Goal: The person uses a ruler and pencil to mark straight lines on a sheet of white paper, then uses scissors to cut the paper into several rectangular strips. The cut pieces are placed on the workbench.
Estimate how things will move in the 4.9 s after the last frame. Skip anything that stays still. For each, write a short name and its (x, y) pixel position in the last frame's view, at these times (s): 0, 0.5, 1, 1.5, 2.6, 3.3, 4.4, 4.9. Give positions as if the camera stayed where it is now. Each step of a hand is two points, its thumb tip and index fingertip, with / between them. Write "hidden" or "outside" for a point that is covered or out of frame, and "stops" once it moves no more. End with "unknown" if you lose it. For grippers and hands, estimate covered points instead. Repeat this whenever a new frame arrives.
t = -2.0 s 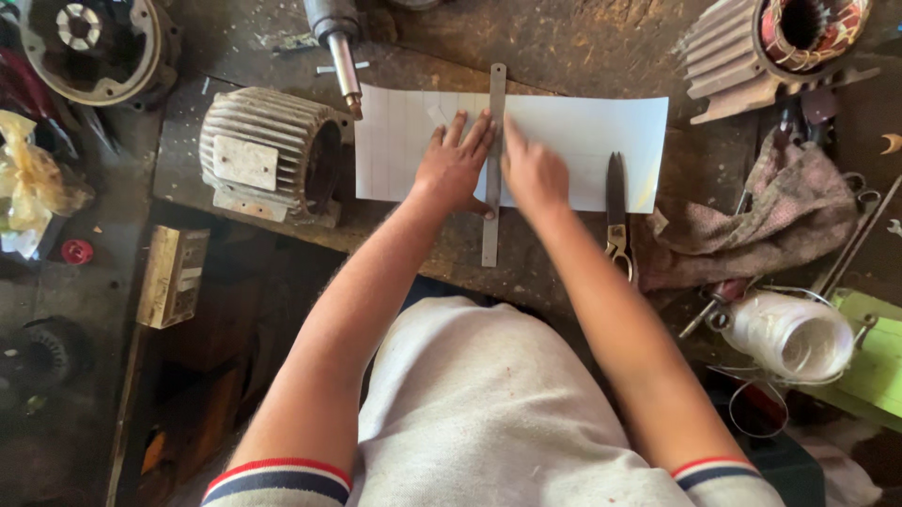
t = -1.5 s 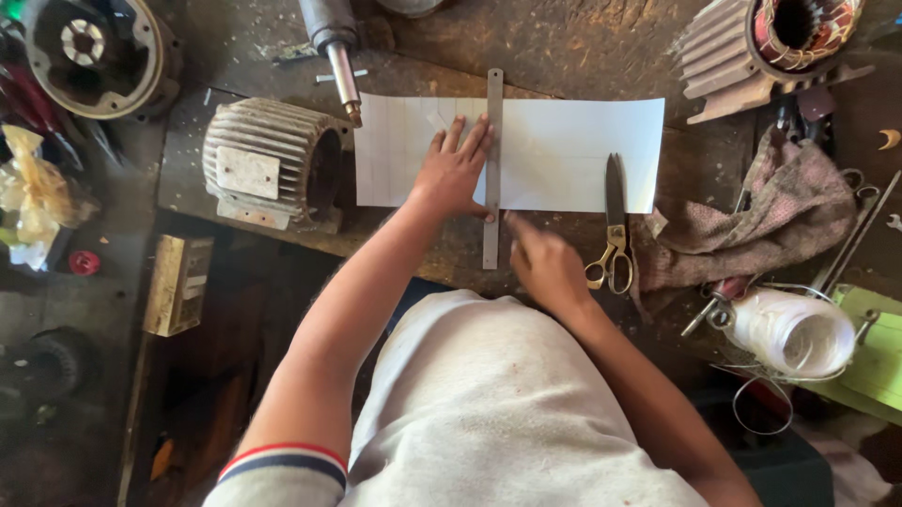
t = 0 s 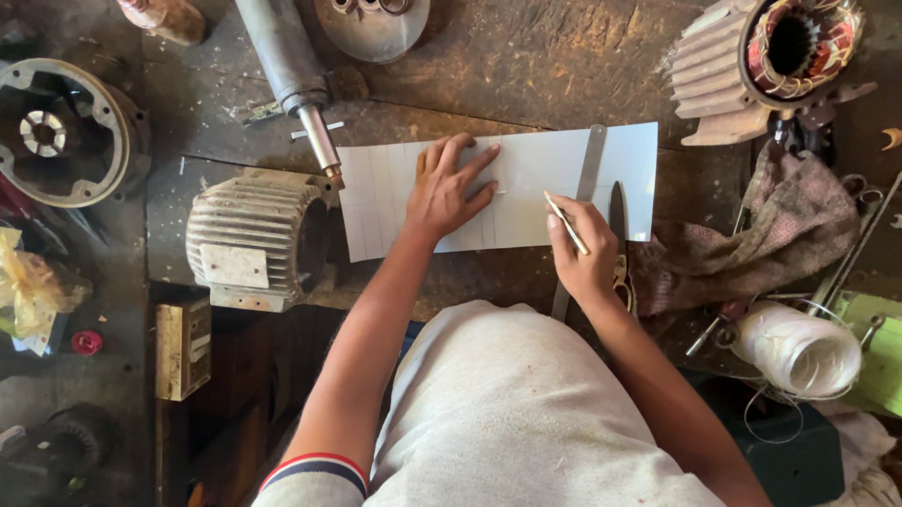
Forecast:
steel ruler: (581, 220) (581, 220) (581, 220) (581, 220) (581, 220) (581, 220) (497, 207) (500, 204)
pencil: (567, 224) (553, 223) (525, 164) (520, 171) (560, 301) (529, 269) (535, 271) (537, 271)
small white paper strip: (495, 173) (496, 171) (497, 171) (497, 174) (509, 272) (509, 272) hidden hidden
left hand: (492, 187)/(495, 148) (490, 183)/(495, 145) (490, 185)/(496, 146) (492, 188)/(498, 149) (500, 282)/(507, 252) (500, 282)/(506, 250) (502, 215)/(492, 162) (504, 218)/(492, 160)
right hand: (554, 215)/(554, 197) (540, 218)/(545, 203) (514, 160)/(517, 146) (509, 163)/(509, 148) (545, 296)/(549, 285) (521, 269)/(522, 254) (506, 291)/(527, 265) (509, 288)/(528, 263)

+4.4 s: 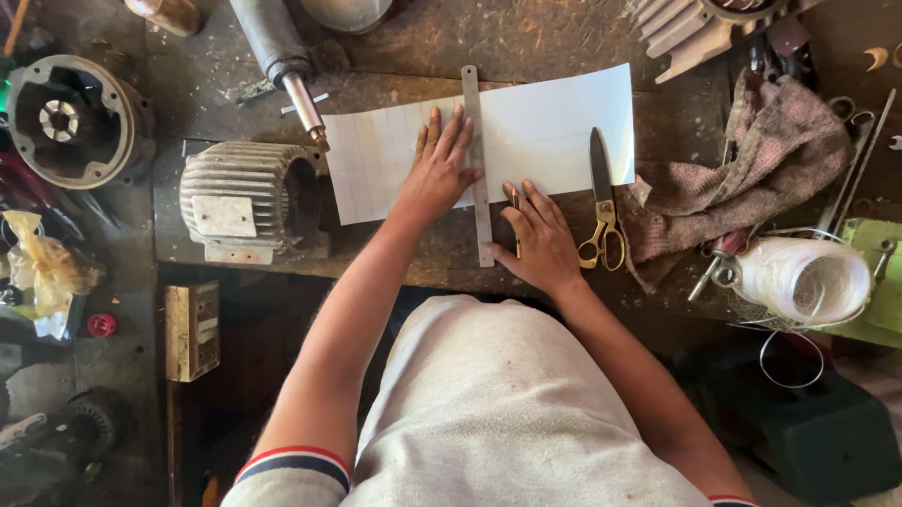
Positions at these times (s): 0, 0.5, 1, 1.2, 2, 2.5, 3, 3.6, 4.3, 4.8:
steel ruler: (478, 166) (480, 163) (481, 162) (481, 163) (482, 163) (485, 163) (487, 167) (489, 167) (565, 172) (567, 168)
pencil: (516, 220) (519, 221) (520, 221) (520, 221) (514, 221) hidden hidden hidden hidden (546, 189)
left hand: (482, 172)/(468, 119) (484, 174)/(469, 118) (484, 175)/(469, 119) (489, 186)/(470, 117) (489, 205)/(470, 118) (487, 203)/(471, 121) (488, 208)/(473, 125) (469, 176)/(463, 112) (455, 157)/(453, 141) (472, 132)/(482, 111)
right hand: (489, 243)/(507, 214) (492, 240)/(509, 213) (492, 240)/(510, 214) (492, 239)/(510, 214) (502, 226)/(507, 195) (500, 204)/(493, 174) (491, 118)/(485, 87) (486, 201)/(476, 175) (549, 200)/(550, 174) (532, 183)/(532, 163)

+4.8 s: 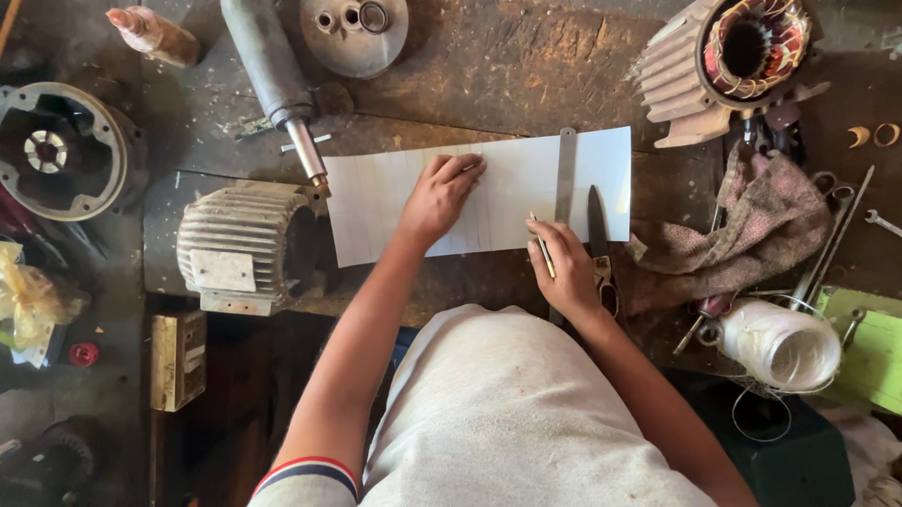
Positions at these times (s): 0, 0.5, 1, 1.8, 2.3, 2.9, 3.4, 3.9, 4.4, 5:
pencil: (544, 251) (548, 251) (546, 248) (534, 227) (514, 176) (545, 263) (557, 307) (555, 318) (546, 304) (523, 279)
small white paper strip: hidden hidden (492, 184) (493, 177) (493, 177) (501, 225) (509, 270) stops
left hand: (473, 186)/(483, 166) (478, 191)/(494, 165) (486, 190)/(490, 159) (487, 181)/(487, 151) (487, 182)/(488, 152) (491, 232)/(493, 201) (499, 283)/(504, 253) stops
right hand: (531, 244)/(532, 224) (533, 241)/(534, 221) (533, 238)/(534, 220) (524, 220)/(524, 206) (505, 171)/(506, 157) (534, 258)/(532, 242) (546, 302)/(546, 286) (543, 315)/(542, 298) (534, 302)/(537, 287) (515, 277)/(514, 264)

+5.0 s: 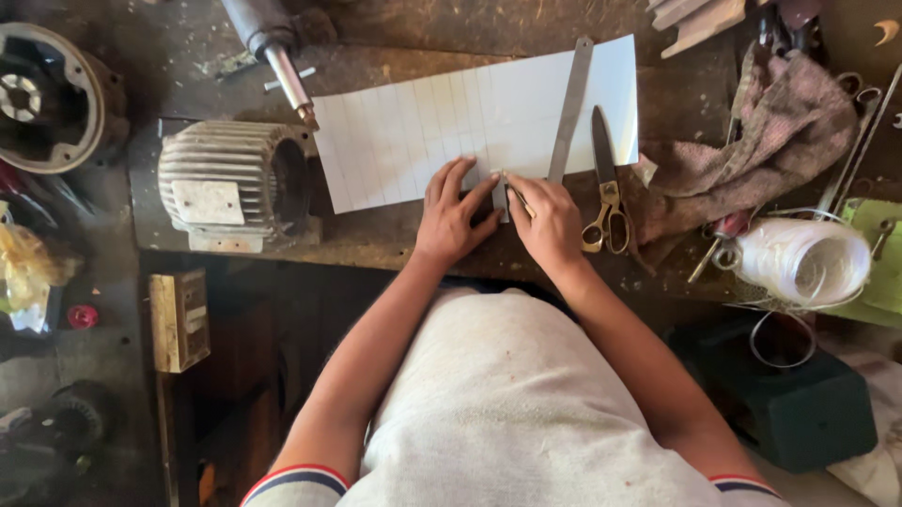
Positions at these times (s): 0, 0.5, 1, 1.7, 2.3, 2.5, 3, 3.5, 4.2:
steel ruler: (564, 141) (533, 138) (503, 142) stops
pencil: (520, 200) (539, 185) (526, 182) (535, 191) (538, 183) (539, 186) (537, 184) (538, 186) hidden
left hand: (495, 214)/(495, 176) (457, 157)/(471, 129) (468, 156)/(455, 127) (497, 165)/(489, 95) (496, 178)/(488, 99) (495, 178)/(488, 100) (498, 181)/(489, 99) stops
right hand: (512, 199)/(510, 185) (541, 187)/(532, 175) (505, 193)/(517, 175) (515, 201)/(524, 178) (510, 209)/(528, 177) (510, 210)/(528, 180) (509, 210)/(527, 181) (509, 210)/(528, 181) (521, 201)/(514, 170)

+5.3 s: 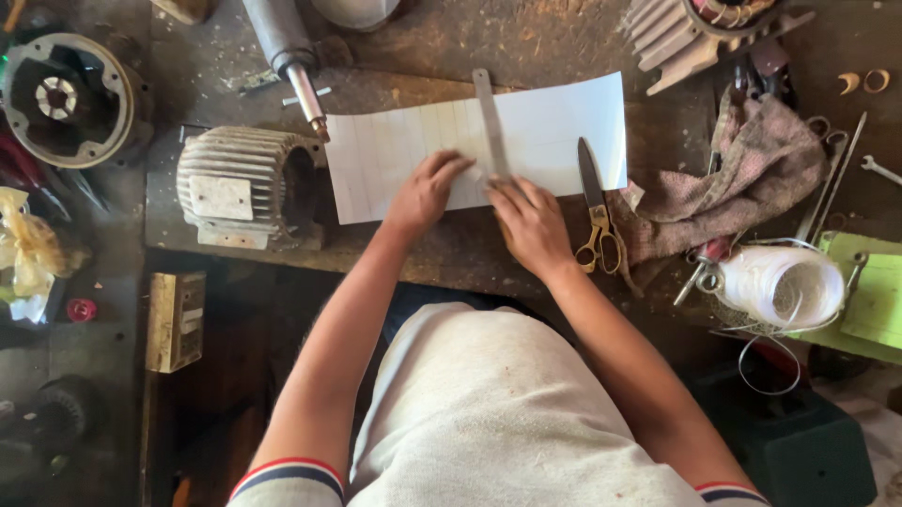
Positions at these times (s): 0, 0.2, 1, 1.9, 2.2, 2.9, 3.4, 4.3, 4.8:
steel ruler: (499, 165) (545, 162) (550, 167) (550, 158) stops
pencil: hidden hidden (544, 201) (555, 176) (537, 143) (542, 151) (570, 227) (546, 226) (535, 217)
small white paper strip: hidden hidden (496, 130) (500, 127) (501, 127) (507, 175) (512, 210) stops
left hand: (447, 183)/(469, 159) (448, 183)/(453, 164) (495, 144)/(497, 118) (496, 138)/(499, 105) (496, 139)/(498, 105) (499, 158)/(502, 125) (503, 224)/(509, 192) stops
right hand: (496, 209)/(489, 188) (528, 211)/(527, 188) (534, 202)/(530, 180) (543, 168)/(543, 153) (526, 136)/(526, 126) (533, 147)/(532, 133) (559, 222)/(558, 206) (537, 222)/(540, 209) (525, 206)/(527, 192)

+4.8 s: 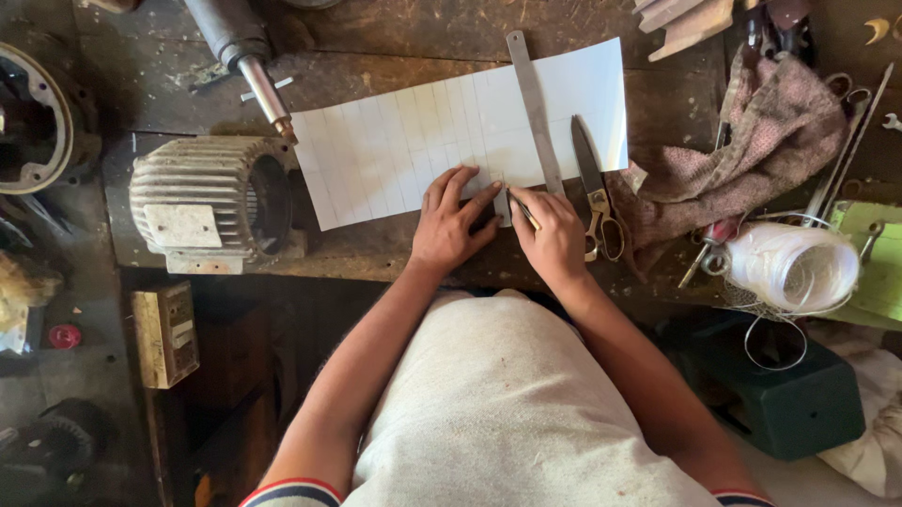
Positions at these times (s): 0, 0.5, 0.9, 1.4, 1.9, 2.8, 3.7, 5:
steel ruler: (541, 134) (526, 137) (486, 133) stops
pencil: (524, 210) (536, 206) (503, 209) (530, 215) (542, 204) (542, 201) stops
left hand: (494, 220)/(498, 182) (449, 154)/(450, 128) (479, 156)/(477, 107) (498, 180)/(482, 100) (497, 188)/(482, 98) stops
right hand: (513, 199)/(514, 184) (532, 198)/(525, 186) (490, 217)/(496, 193) (506, 225)/(520, 202) (518, 213)/(532, 193) (510, 214)/(533, 188) stops

